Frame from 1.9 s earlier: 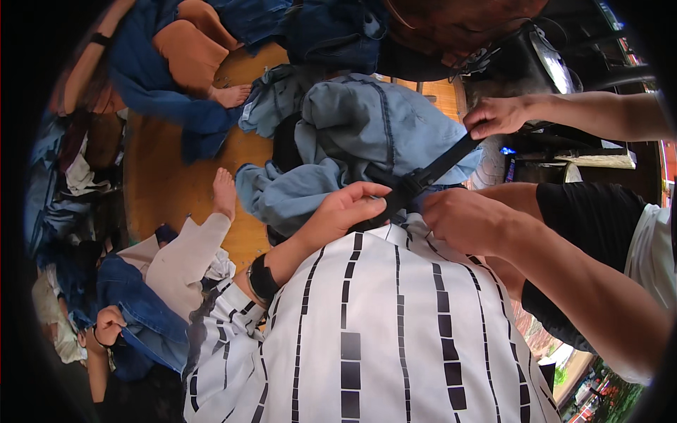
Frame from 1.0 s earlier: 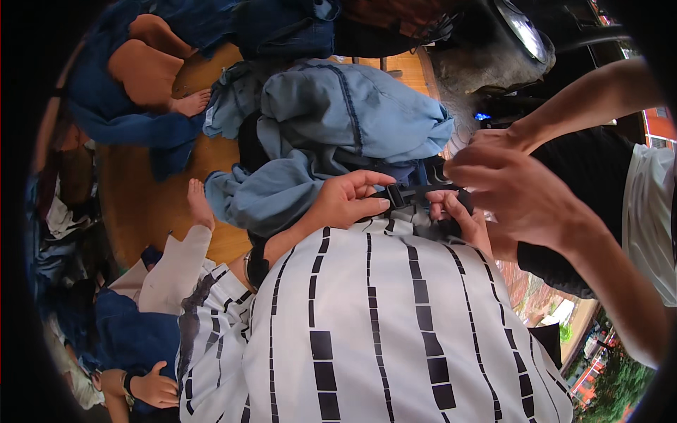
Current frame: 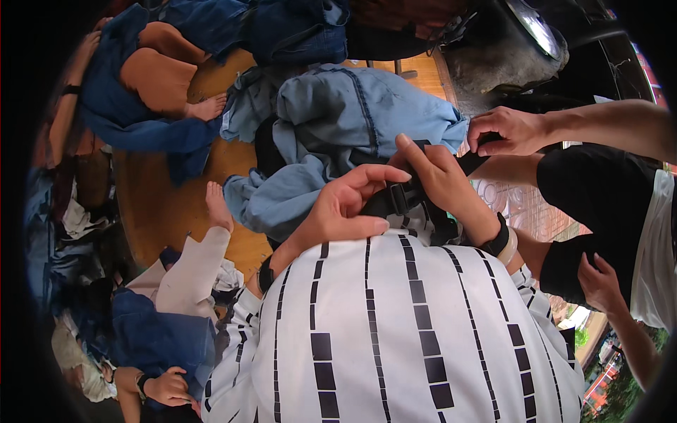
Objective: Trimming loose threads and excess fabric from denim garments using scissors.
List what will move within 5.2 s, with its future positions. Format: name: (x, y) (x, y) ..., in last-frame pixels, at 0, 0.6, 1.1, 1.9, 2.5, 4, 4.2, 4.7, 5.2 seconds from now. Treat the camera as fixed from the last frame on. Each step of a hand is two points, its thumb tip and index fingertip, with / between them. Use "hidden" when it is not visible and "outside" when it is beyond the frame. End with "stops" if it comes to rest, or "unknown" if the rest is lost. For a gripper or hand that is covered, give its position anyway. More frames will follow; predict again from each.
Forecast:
left hand: (384, 214)/(401, 176) (341, 174)/(359, 144) (311, 146)/(323, 129) (246, 260)/(275, 289) (321, 164)/(318, 170) (269, 106)/(316, 115) (280, 115)/(321, 122) (328, 214)/(322, 178) (315, 204)/(309, 169)
right hand: (404, 143)/(393, 157) (365, 141)/(371, 207) (330, 128)/(333, 157) (368, 176)/(392, 170) (313, 117)/(321, 102) (310, 179)/(309, 208) (306, 166)/(313, 200) (315, 157)/(332, 192) (344, 206)/(334, 193)

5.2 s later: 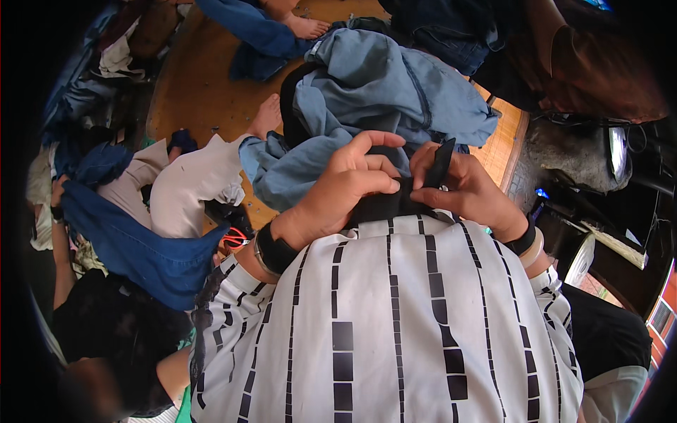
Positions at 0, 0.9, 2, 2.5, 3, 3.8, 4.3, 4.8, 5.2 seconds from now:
left hand: (394, 183)/(401, 147) (399, 179)/(402, 162) (368, 202)/(371, 214) (402, 173)/(402, 187) (402, 166)/(404, 193) (389, 202)/(385, 148) (380, 199)/(385, 157) (388, 202)/(387, 192) (389, 193)/(380, 197)
right hand: (417, 200)/(415, 183) (419, 173)/(414, 150) (458, 141)/(466, 177) (442, 125)/(402, 142) (406, 188)/(409, 175) (412, 178)/(414, 168) (402, 206)/(404, 212) (411, 170)/(415, 186) (408, 168)/(412, 183)

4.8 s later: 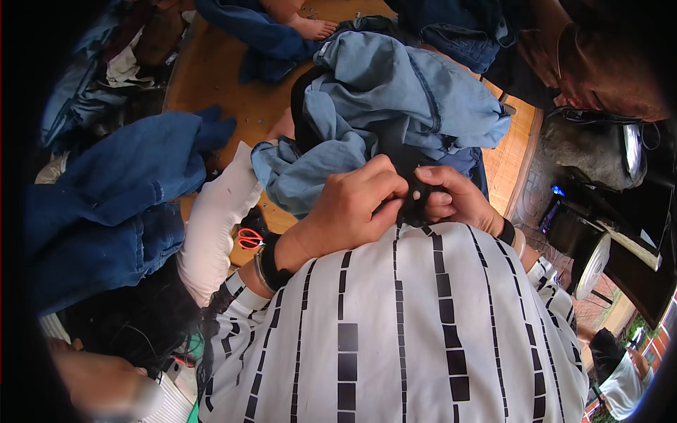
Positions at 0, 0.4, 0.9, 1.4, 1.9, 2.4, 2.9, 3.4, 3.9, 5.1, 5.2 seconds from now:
left hand: (398, 203)/(396, 193) (399, 194)/(389, 199) (341, 194)/(339, 211) (380, 131)/(388, 138) (433, 135)/(443, 106) (390, 85)/(392, 84) (203, 125)/(227, 106) (221, 153)/(228, 146) (224, 159)/(232, 148) (272, 109)/(252, 72) (438, 120)/(460, 66)
right hand: (422, 170)/(426, 186) (418, 167)/(423, 183) (455, 191)/(461, 190) (493, 167)/(490, 175) (490, 185)/(482, 194) (463, 184)/(466, 188) (477, 205)/(481, 210) (505, 150)/(506, 153) (446, 186)/(450, 170) (412, 213)/(420, 206) (414, 208)/(419, 201)

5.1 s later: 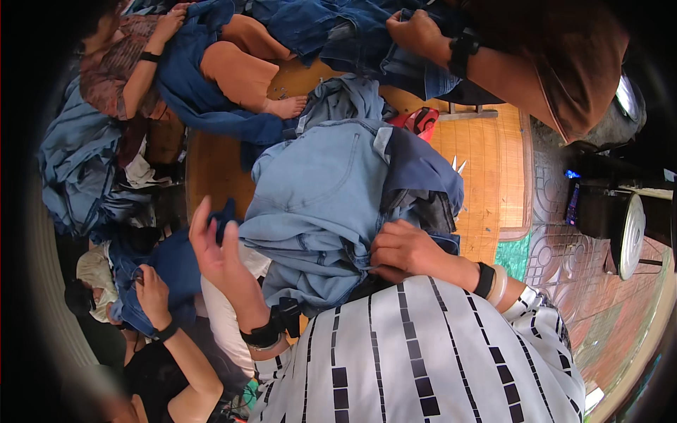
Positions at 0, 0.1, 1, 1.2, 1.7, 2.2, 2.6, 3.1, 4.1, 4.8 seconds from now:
light blue jeans with navy waistband: (344, 201) (344, 201) (355, 202) (353, 204) (328, 181) (363, 200) (362, 205) (330, 174) (326, 179) (330, 179)
left hand: (238, 225)/(218, 203) (346, 198)/(343, 145) (361, 112)/(362, 123) (354, 118)/(357, 129) (414, 196)/(424, 181) (389, 166)/(396, 165) (385, 178)/(388, 169) (436, 198)/(434, 191) (428, 202)/(436, 195) (444, 206)/(446, 198)
right hand: (381, 268)/(381, 262) (382, 263)/(381, 257) (453, 228)/(452, 216) (466, 236)/(464, 225) (468, 214)/(470, 206) (464, 201)/(460, 189) (445, 203)/(445, 197) (464, 202)/(470, 193) (543, 180)/(548, 173) (469, 200)/(468, 199)

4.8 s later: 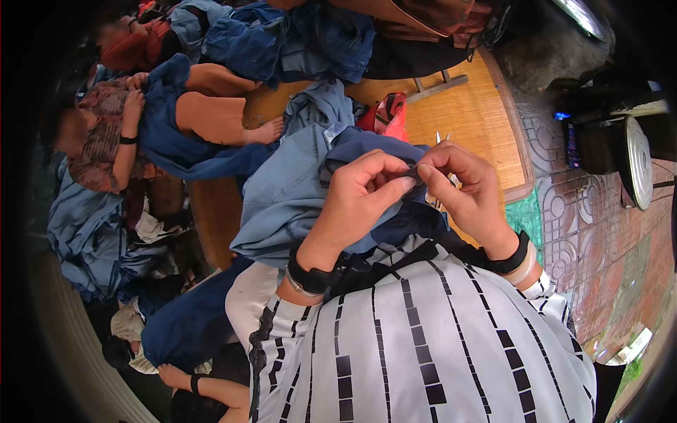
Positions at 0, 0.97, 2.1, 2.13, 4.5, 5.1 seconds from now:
light blue jeans with navy waistband: (309, 190) (312, 184) (360, 162) (356, 163) (309, 214) (308, 214)
small thread snips: (446, 188) (446, 188) (446, 188) (446, 188) (407, 169) (414, 169)
left hand: (406, 185)/(406, 177) (410, 179)/(407, 175) (367, 184)/(371, 176) (366, 184)/(370, 176) (384, 178)/(390, 169) (384, 178)/(389, 167)
right hand: (426, 172)/(427, 171) (438, 157)/(439, 156) (440, 208)/(448, 212) (439, 208)/(447, 211) (409, 177)/(415, 163) (414, 181)/(420, 168)

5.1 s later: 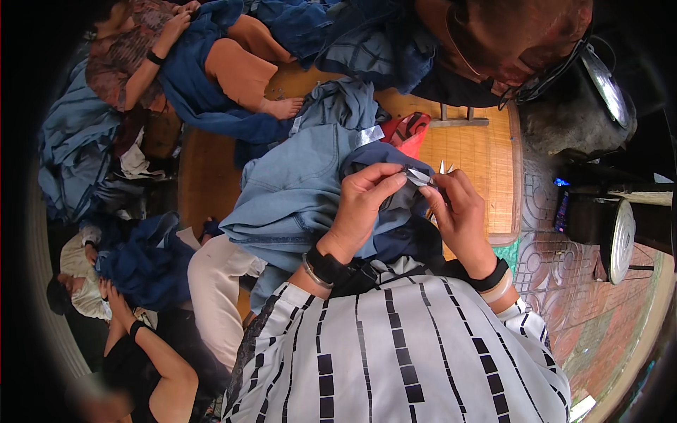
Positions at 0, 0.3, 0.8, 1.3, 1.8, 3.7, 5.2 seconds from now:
light blue jeans with navy waistband: (315, 190) (315, 191) (316, 193) (316, 191) (314, 192) (310, 197) (354, 200)
small thread snips: (426, 181) (426, 180) (425, 178) (439, 170) (430, 191) (442, 192) (525, 155)
left hand: (401, 179)/(407, 170) (403, 180)/(408, 173) (405, 180)/(410, 176) (403, 184)/(403, 179) (389, 185)/(391, 181) (385, 203)/(387, 198) (349, 144)/(349, 141)
right hand: (426, 191)/(435, 180) (425, 189)/(434, 179) (426, 185)/(432, 178) (432, 181)/(427, 169) (412, 194)/(415, 188) (430, 208)/(432, 210) (501, 162)/(503, 179)

